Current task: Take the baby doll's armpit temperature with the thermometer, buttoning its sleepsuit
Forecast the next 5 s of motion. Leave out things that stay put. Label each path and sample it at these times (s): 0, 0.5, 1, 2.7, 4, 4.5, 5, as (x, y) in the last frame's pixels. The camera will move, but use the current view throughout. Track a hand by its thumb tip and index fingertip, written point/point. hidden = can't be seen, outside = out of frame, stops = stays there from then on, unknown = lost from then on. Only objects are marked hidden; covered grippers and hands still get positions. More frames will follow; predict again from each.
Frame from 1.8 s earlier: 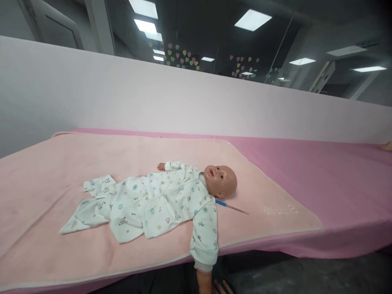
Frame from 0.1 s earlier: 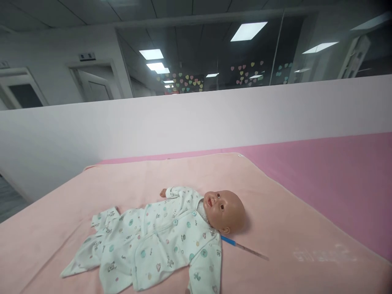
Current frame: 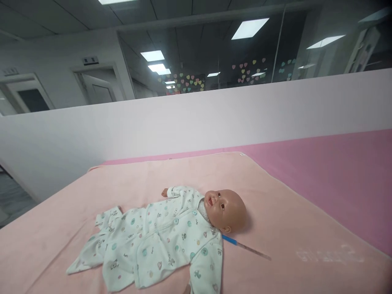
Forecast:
glass thermometer with blue end: (246, 247) (246, 247) (246, 247) (241, 272) (209, 199) (231, 260) (241, 270)

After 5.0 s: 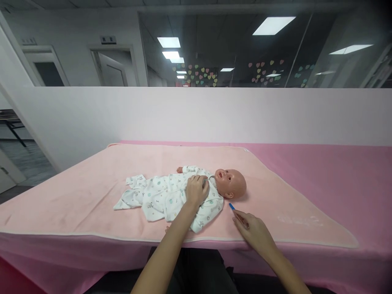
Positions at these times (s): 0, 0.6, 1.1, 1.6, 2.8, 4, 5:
left hand: (206, 182)/(208, 180) (206, 181)/(207, 180) (205, 181)/(208, 179) (199, 179)/(201, 178) (192, 186)/(194, 182) (194, 181)/(196, 182) (198, 191)/(199, 186)
right hand: (236, 218)/(233, 212) (240, 223)/(233, 215) (220, 201)/(212, 194) (205, 180)/(196, 171) (209, 181)/(203, 175) (200, 184)/(196, 182) (201, 186)/(199, 187)

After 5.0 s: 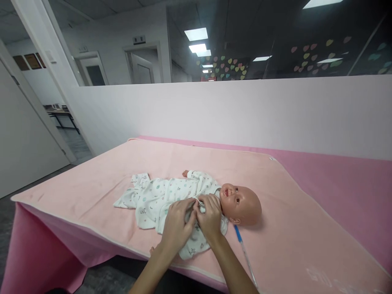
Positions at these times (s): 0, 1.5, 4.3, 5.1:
baby doll in white patterned sleepsuit: (185, 206) (185, 207) (175, 202) (179, 203)
left hand: (194, 208)/(197, 201) (180, 205)/(183, 196) unknown
right hand: (200, 201)/(198, 202) (200, 203)/(198, 204) (212, 190)/(209, 182) (214, 192)/(212, 197)

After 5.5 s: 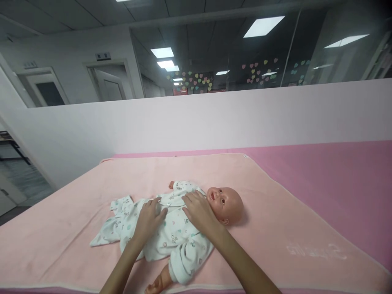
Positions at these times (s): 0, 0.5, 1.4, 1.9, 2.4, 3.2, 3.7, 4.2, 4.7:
left hand: (164, 207)/(162, 198) (167, 207)/(174, 203) (181, 182)/(181, 187) stops
right hand: (187, 206)/(185, 205) (214, 197)/(210, 199) (232, 183)/(224, 186) (231, 184)/(224, 187) (230, 184)/(222, 189) (232, 183)/(226, 185) (232, 186)/(227, 186) stops

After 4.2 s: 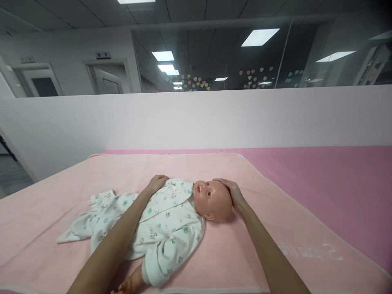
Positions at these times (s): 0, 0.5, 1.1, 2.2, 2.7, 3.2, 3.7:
glass thermometer with blue end: hidden hidden hidden hidden hidden (178, 180) (179, 152)
baby doll in white patterned sleepsuit: (160, 219) (160, 220) (157, 218) (146, 217) (156, 224) (156, 225) (152, 219)
right hand: (219, 180)/(214, 181) (220, 182)/(213, 183) (220, 180)/(213, 181) (194, 185)/(193, 187) (179, 185)/(181, 185) (185, 176)/(190, 186) (189, 153)/(189, 155)

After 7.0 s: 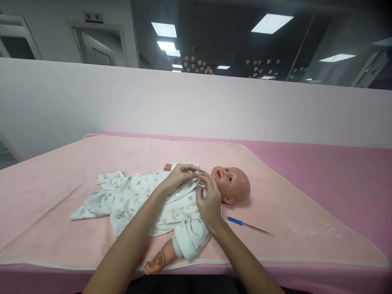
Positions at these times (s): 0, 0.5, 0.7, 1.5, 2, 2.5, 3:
left hand: (200, 176)/(201, 172) (198, 183)/(202, 179) (198, 181)/(203, 180) (199, 187)/(204, 180) (199, 183)/(201, 184) (199, 181)/(198, 182) (196, 188)/(198, 178)

